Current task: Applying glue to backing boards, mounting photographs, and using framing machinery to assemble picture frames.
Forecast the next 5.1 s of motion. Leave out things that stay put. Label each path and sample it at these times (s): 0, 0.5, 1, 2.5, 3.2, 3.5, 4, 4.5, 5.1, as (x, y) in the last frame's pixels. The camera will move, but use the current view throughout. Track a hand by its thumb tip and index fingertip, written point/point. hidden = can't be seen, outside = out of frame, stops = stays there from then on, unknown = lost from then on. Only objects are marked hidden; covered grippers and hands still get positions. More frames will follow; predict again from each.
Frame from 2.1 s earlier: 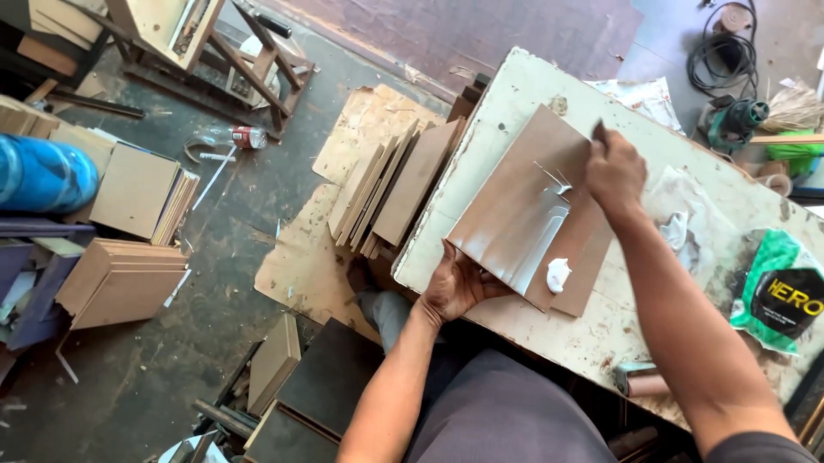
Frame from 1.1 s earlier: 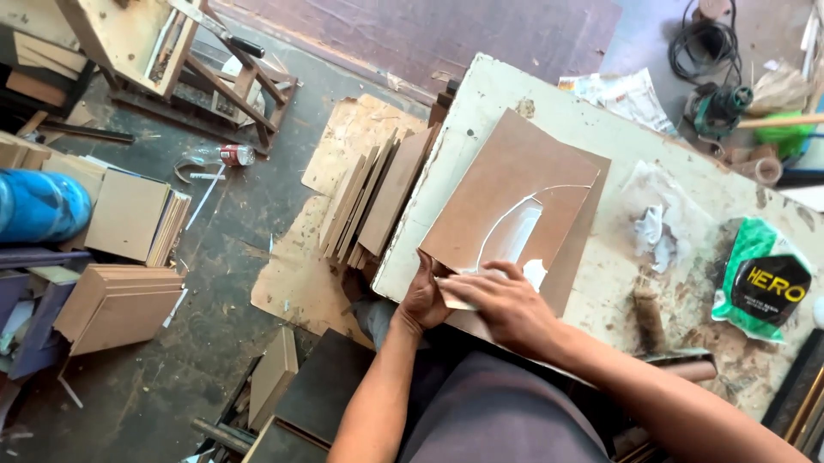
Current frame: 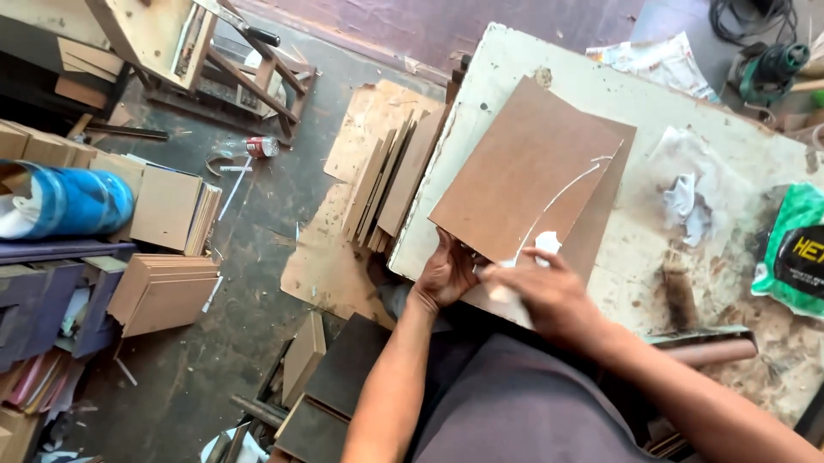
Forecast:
small dark glue scraper: (500, 289) (604, 260) (545, 195) (608, 133) (566, 300) (631, 274) (676, 213) stops
left hand: (438, 225)/(482, 220) (438, 225)/(486, 215) (439, 227)/(485, 216) (456, 232)/(496, 221) (463, 237)/(494, 226) (482, 247)/(490, 248) (403, 257)/(406, 267) (359, 212)/(358, 221) (345, 215)/(345, 223)
right hand: (527, 281)/(497, 268) (616, 262)/(603, 240) (561, 212)/(547, 199) (623, 147)/(617, 124) (587, 289)/(565, 278) (668, 277)/(651, 259) (817, 338)/outside outside outside

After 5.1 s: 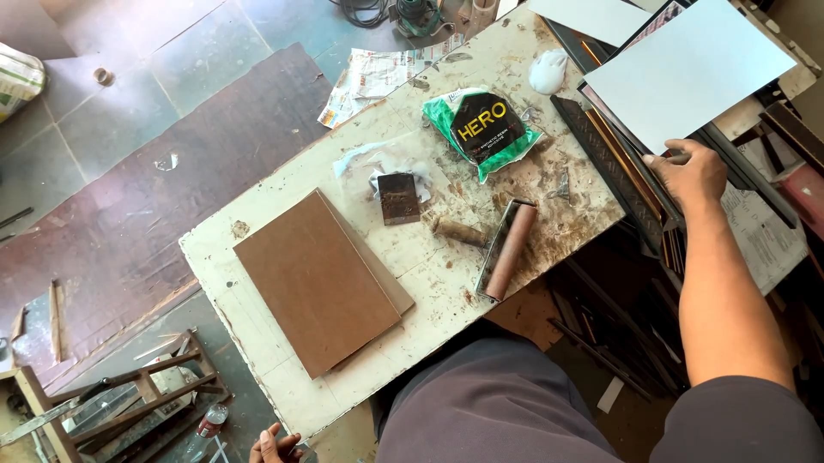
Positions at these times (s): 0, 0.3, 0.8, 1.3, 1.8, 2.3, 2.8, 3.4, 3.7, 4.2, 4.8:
portrait photograph of a couple: (689, 75) (691, 71) (695, 70) (643, 75) (352, 320) (247, 362) (290, 304) (295, 279) (297, 277) stops
left hand: (264, 432)/(277, 431) (261, 429)/(273, 429) (260, 432)/(272, 431) (319, 343)/(315, 331) (338, 313)/(333, 308) (204, 283)/(208, 276) (285, 223)/(281, 222) (298, 204)/(294, 208) stops
right hand: (646, 161)/(667, 148) (647, 160)/(668, 147) (670, 153)/(677, 145) (686, 90)/(696, 92) (396, 304)/(396, 293) (355, 361)/(358, 361) (381, 342)/(388, 341) (386, 321)/(397, 311) (392, 317)/(397, 311) stops

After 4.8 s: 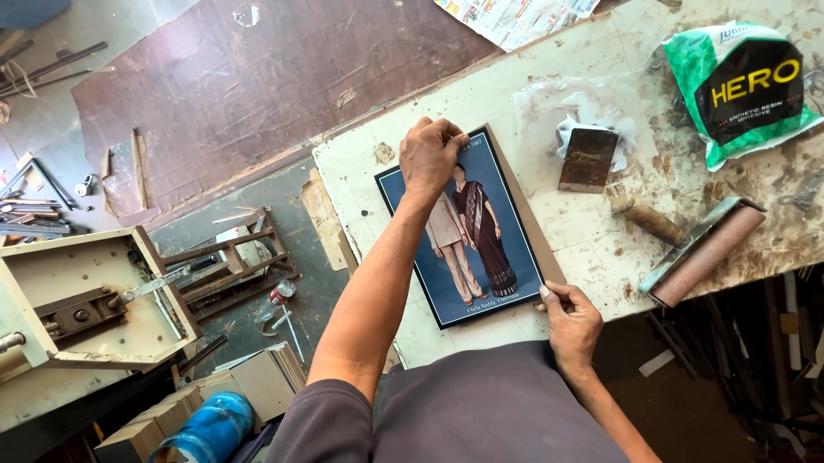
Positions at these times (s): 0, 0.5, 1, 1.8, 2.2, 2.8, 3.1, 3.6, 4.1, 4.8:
hand roller with wooden handle: (703, 250) (703, 250) (703, 250) (703, 250) (703, 250) (684, 287) (555, 332) (463, 235) (469, 275) (448, 260)
left hand: (466, 138)/(459, 138) (459, 141)/(456, 141) (392, 185)/(385, 188) (431, 314)/(425, 318) (429, 308)/(426, 312) (427, 306)/(423, 309) (424, 306)/(416, 303) (415, 279)/(401, 268) (405, 287)/(399, 273) (401, 282)/(396, 276)
right hand: (543, 290)/(546, 283) (554, 288)/(562, 273) (553, 287)/(560, 272) (537, 283)/(539, 274) (565, 280)/(564, 269) (672, 270)/(684, 252) (546, 298)/(557, 299) (460, 201)/(465, 207) (465, 245)/(468, 248) (445, 225)/(446, 227)

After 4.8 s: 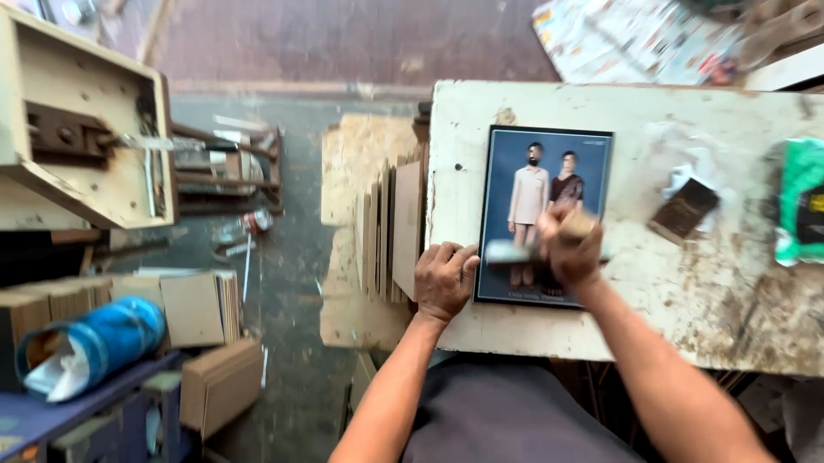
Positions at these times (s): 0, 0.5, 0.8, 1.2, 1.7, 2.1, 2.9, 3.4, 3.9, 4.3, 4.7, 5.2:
hand roller with wooden handle: (541, 253) (531, 248) (521, 337) (518, 294) (532, 119) (610, 117) (567, 260) (536, 316) (540, 149) (535, 137) (522, 293) (595, 343)
left hand: (477, 256)/(473, 248) (465, 259)/(453, 233) (445, 264)/(442, 233) (495, 312)/(437, 249) (511, 311)/(473, 247) (511, 311)/(472, 249) (506, 314)/(469, 252) (485, 306)/(458, 253) (503, 309)/(470, 249) (504, 314)/(476, 253) (464, 299)/(428, 246) (502, 282)/(460, 268)
right hand: (549, 219)/(549, 221) (536, 224)/(536, 231) (513, 310)/(514, 318) (512, 266)/(508, 266) (529, 68)/(533, 84) (670, 52)/(659, 70) (591, 221)/(585, 230) (543, 294)/(540, 301) (542, 82)/(547, 101) (545, 71)/(540, 74) (519, 257)/(519, 266) (609, 345)/(606, 351)

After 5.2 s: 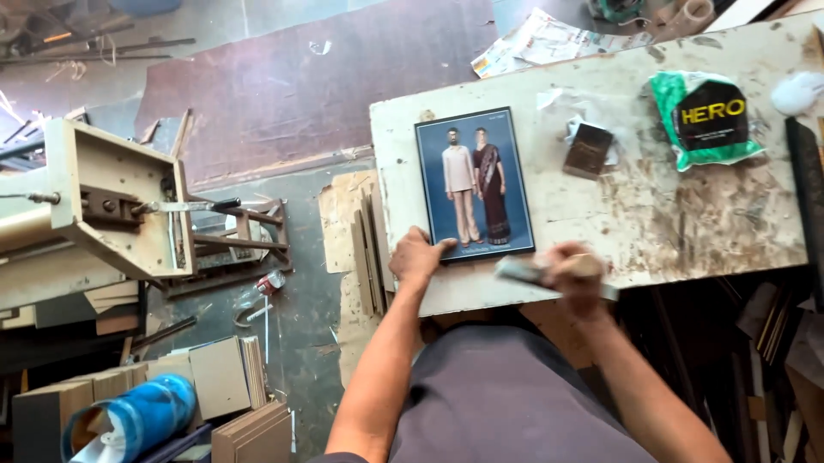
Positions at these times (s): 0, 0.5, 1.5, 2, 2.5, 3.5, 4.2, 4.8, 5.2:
small dark glue scraper: (588, 149) (588, 149) (588, 149) (588, 149) (588, 149) (588, 149) (586, 143) (610, 122) (609, 115)
portrait photograph of a couple: (474, 184) (457, 189) (540, 124) (702, 114) outside outside stops
hand roller with wooden handle: (554, 277) (623, 240) (630, 236) stops
left hand: (458, 240)/(425, 241) (430, 240)/(411, 251) (493, 204)/(490, 182) (625, 185)/(614, 166) (794, 191)/(781, 175) (482, 247)/(477, 236) (565, 164)/(546, 151) (552, 160)/(555, 136) (558, 163)/(560, 133)
right hand: (550, 260)/(548, 266) (570, 298)/(581, 250) outside outside outside (664, 232)/(663, 226) (586, 173)/(595, 146) (622, 128)/(617, 114) (616, 120)/(608, 109)

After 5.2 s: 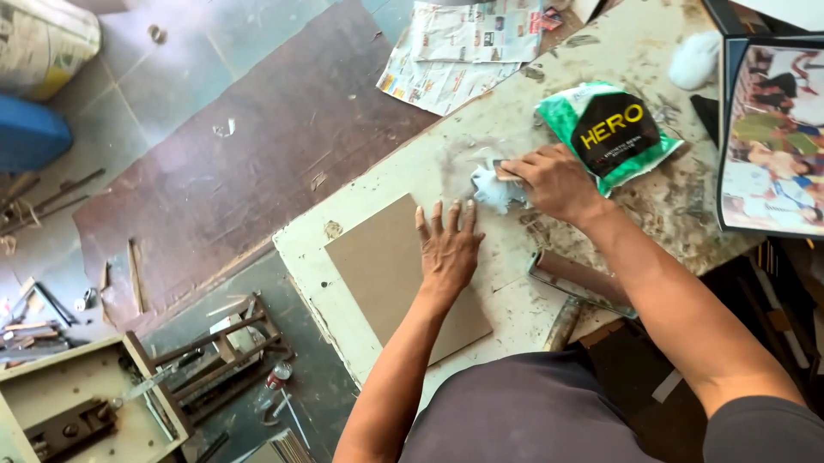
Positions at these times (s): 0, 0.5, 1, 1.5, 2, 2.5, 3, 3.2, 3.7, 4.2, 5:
tan backing board: (399, 280) (399, 280) (399, 280) (399, 280) (401, 310) (395, 291) (395, 285) (401, 276) (392, 290) stops
small dark glue scraper: (510, 172) (521, 211) (435, 284) (474, 299) (484, 329) (402, 290) (364, 313) (364, 388) (363, 295) (353, 404) (355, 289)
left hand: (480, 235)/(470, 203) (479, 233)/(471, 203) (425, 382)/(375, 356) (419, 378)/(384, 363) (367, 407)/(378, 366) (360, 382)/(376, 346) (361, 371)/(383, 336) (372, 364)/(393, 338) (360, 379)/(382, 341) (360, 375)/(387, 339) (361, 374)/(389, 339)
right hand: (518, 180)/(506, 170) (540, 217)/(525, 211) (446, 297)/(433, 282) (477, 314)/(474, 309) (493, 324)/(480, 321) (396, 305)/(391, 291) (361, 342)/(358, 332) (368, 378)/(345, 377) (375, 317)/(365, 316) (358, 386)/(324, 398) (373, 310)/(363, 311)

